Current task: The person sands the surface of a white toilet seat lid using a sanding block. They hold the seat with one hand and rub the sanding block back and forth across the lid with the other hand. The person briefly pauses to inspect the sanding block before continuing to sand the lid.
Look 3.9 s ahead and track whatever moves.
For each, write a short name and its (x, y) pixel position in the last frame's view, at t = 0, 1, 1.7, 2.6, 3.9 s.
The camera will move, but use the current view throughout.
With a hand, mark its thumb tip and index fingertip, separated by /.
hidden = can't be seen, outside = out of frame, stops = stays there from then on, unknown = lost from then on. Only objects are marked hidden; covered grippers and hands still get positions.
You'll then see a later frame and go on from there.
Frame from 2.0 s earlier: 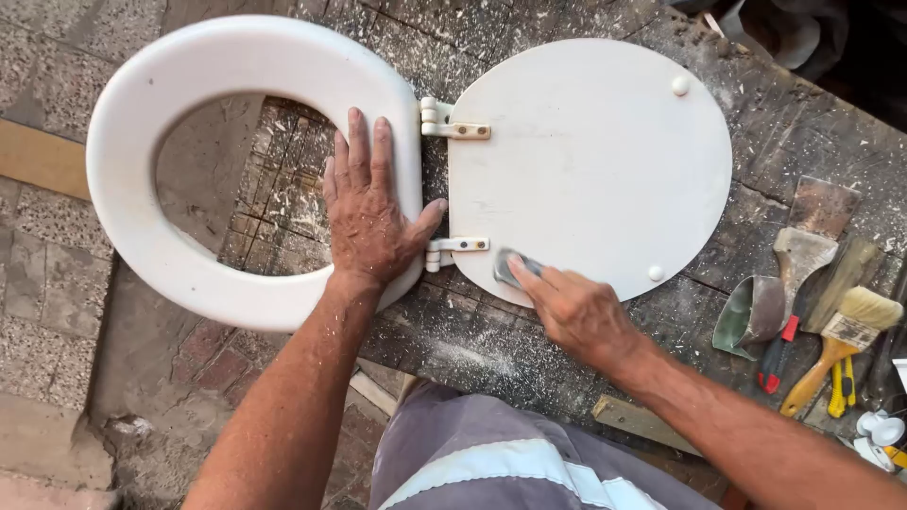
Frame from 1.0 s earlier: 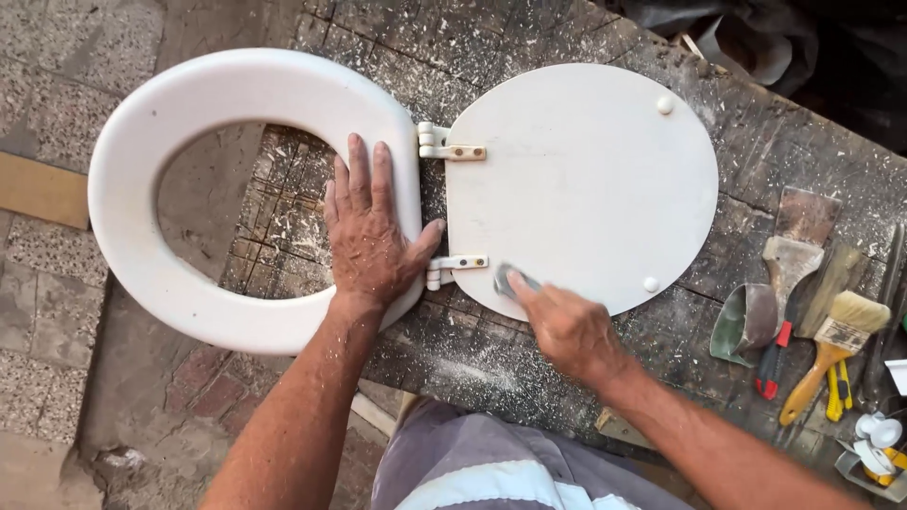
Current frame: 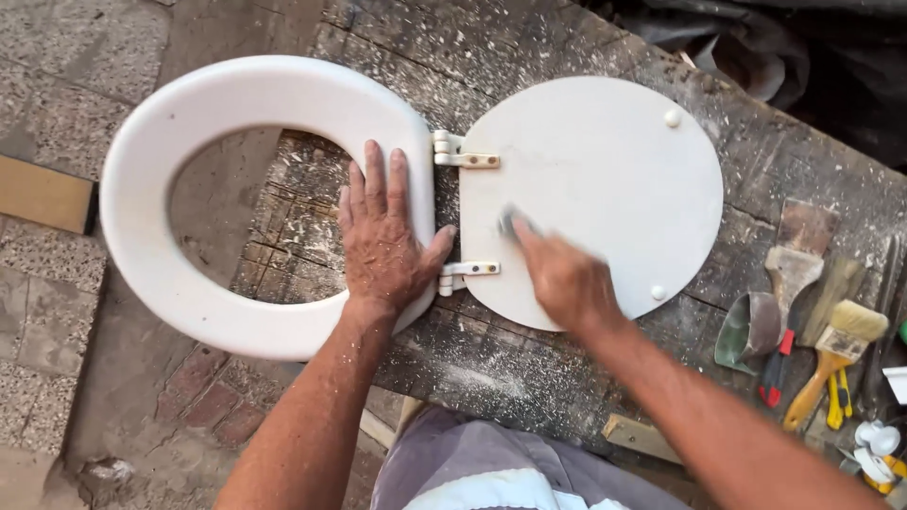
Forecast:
grey sanding block: (517, 228) (523, 175) (534, 245) (553, 193) (570, 123)
right hand: (525, 244)/(514, 224) (499, 179)/(532, 178) (511, 245)/(549, 259) (523, 182)/(571, 189) (549, 123)/(589, 130)

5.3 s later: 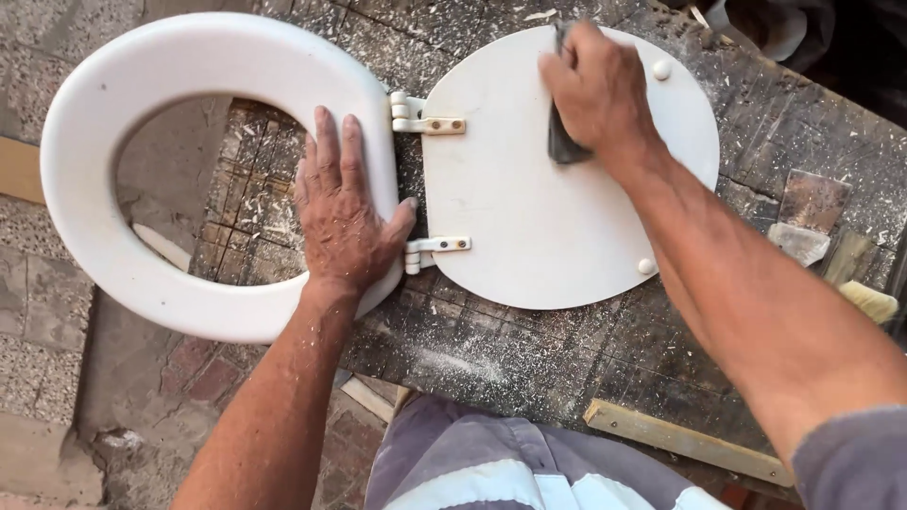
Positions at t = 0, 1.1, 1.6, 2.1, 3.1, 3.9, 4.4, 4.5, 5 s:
grey sanding block: (565, 102) (530, 227) (529, 262) (509, 243) (633, 207) (562, 207) (479, 283) (493, 285) (545, 284)
left hand: (409, 209)/(348, 120) (409, 202)/(350, 114) (405, 202)/(346, 117) (408, 200)/(349, 117) (456, 277)/(431, 177) stops
right hand: (552, 56)/(577, 71) (517, 190)/(530, 186) (514, 244)/(521, 269) (512, 219)/(516, 227) (644, 215)/(634, 204) (545, 230)/(547, 213) (465, 320)/(448, 310) (479, 323)/(469, 312) (521, 313)/(518, 302)

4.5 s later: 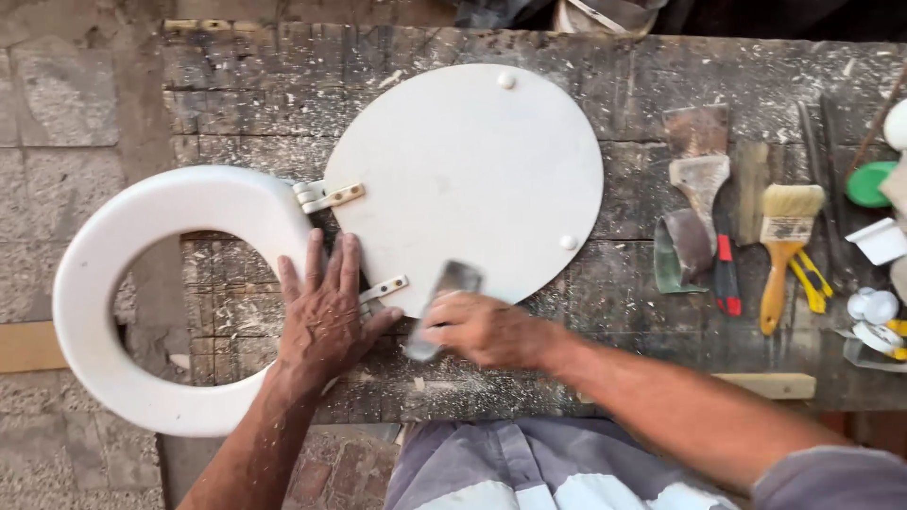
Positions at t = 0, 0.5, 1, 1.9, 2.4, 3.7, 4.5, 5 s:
grey sanding block: (444, 309) (492, 291) (513, 278) (636, 259) (658, 252) stops
folded olive-brown sandpaper sheet: (753, 191) (753, 191) (753, 191) (753, 191) (743, 164) (568, 268) (558, 270) (546, 275)
left hand: (406, 311)/(353, 236) (406, 315)/(354, 236) (402, 313)/(349, 236) (419, 306)/(364, 232) (516, 385)/(512, 323) (587, 307)/(573, 259) (523, 281)/(527, 279) (526, 281)/(515, 284)
right hand: (438, 347)/(427, 340) (477, 325)/(470, 316) (490, 297)/(482, 284) (657, 247)/(654, 267) (726, 189)/(773, 159) (575, 273)/(590, 221) (618, 246)/(605, 244) (573, 254)/(579, 233)

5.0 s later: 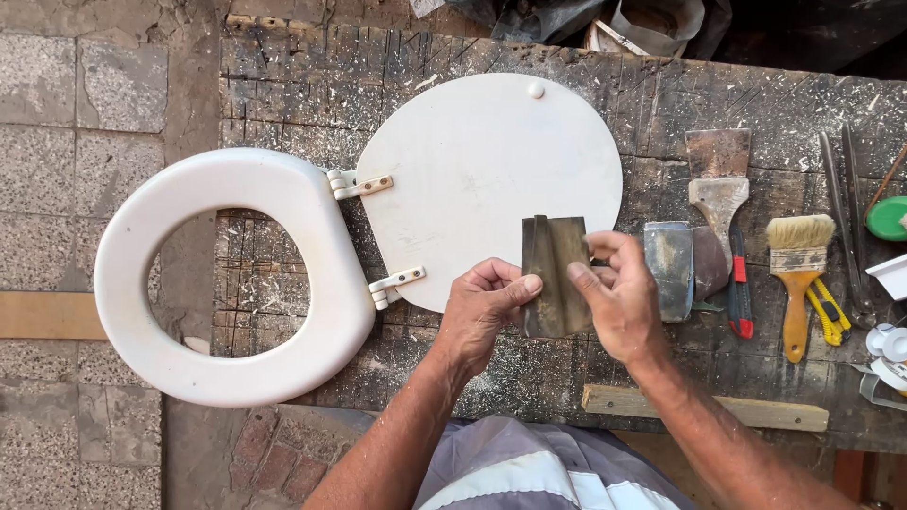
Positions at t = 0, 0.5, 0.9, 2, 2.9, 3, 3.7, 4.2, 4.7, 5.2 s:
folded olive-brown sandpaper sheet: (557, 276) (546, 268) (555, 263) (541, 280) (548, 287) (550, 277) (558, 262) (572, 193) (543, 216) (547, 195)
left hand: (537, 280)/(526, 283) (504, 259)/(503, 270) (478, 253)/(466, 249) (554, 259)/(552, 270) (535, 258)/(541, 257) (528, 249)/(533, 249) (524, 253)/(533, 266) (405, 276)/(369, 247) (402, 226)/(364, 165) (407, 227)/(371, 167)
right hand: (585, 258)/(593, 240) (555, 278)/(554, 268) (619, 263)/(610, 245) (577, 276)/(563, 268) (571, 263)/(565, 263) (577, 255)/(565, 254) (563, 278)/(560, 240) (592, 227)/(553, 190) (511, 258)/(513, 209) (513, 220)/(527, 174)

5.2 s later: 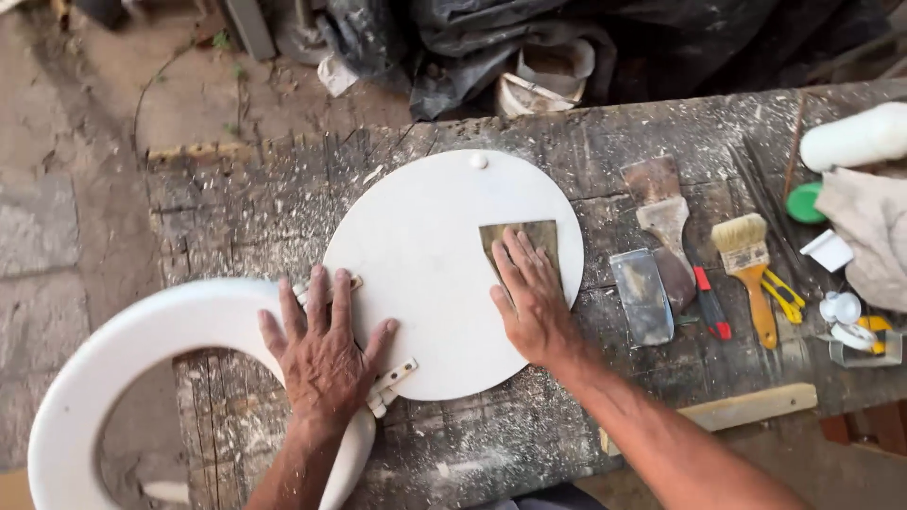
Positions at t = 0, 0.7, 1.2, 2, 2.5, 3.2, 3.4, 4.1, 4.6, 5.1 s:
folded olive-brown sandpaper sheet: (522, 261) (551, 194) (552, 181) (568, 200) (548, 179) (587, 236) (548, 183) (604, 245) (592, 236) (579, 211)
left hand: (390, 325)/(338, 273) (395, 324)/(346, 274) (479, 263)/(427, 219) stops
right hand: (493, 289)/(495, 243) (523, 220)/(514, 176) (522, 218)/(512, 178) (542, 241)/(526, 201) (515, 214)/(503, 171) (563, 274)/(547, 234) (519, 214)/(505, 172) (582, 289)/(568, 250) (573, 275)/(556, 234) (549, 238)/(544, 198)

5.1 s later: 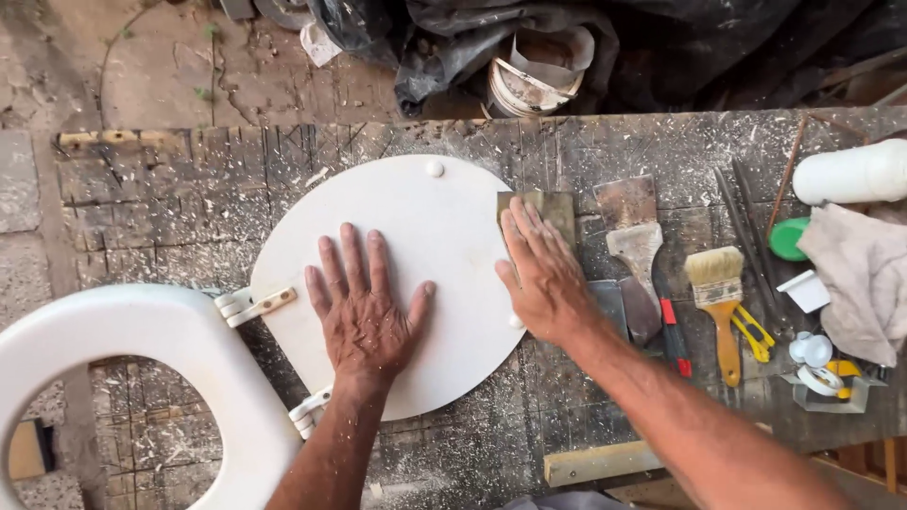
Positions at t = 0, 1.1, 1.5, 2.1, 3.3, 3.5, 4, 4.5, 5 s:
folded olive-brown sandpaper sheet: (539, 232) (537, 232) (542, 255) (547, 317) (555, 258) (540, 225) (498, 287) (498, 301) (498, 301)
left hand: (430, 287)/(376, 233) (412, 283)/(376, 236) (418, 284)/(377, 239) (527, 262)/(526, 209) (466, 291)/(439, 233) (471, 293)/(438, 232) (444, 303)/(467, 255) stops
right hand: (503, 260)/(503, 213) (522, 267)/(495, 226) (519, 299)/(505, 257) (513, 367)/(506, 317) (521, 297)/(518, 251) (506, 257)/(509, 211) (473, 361)/(453, 293) (521, 266)/(523, 249) (550, 241)/(535, 220)

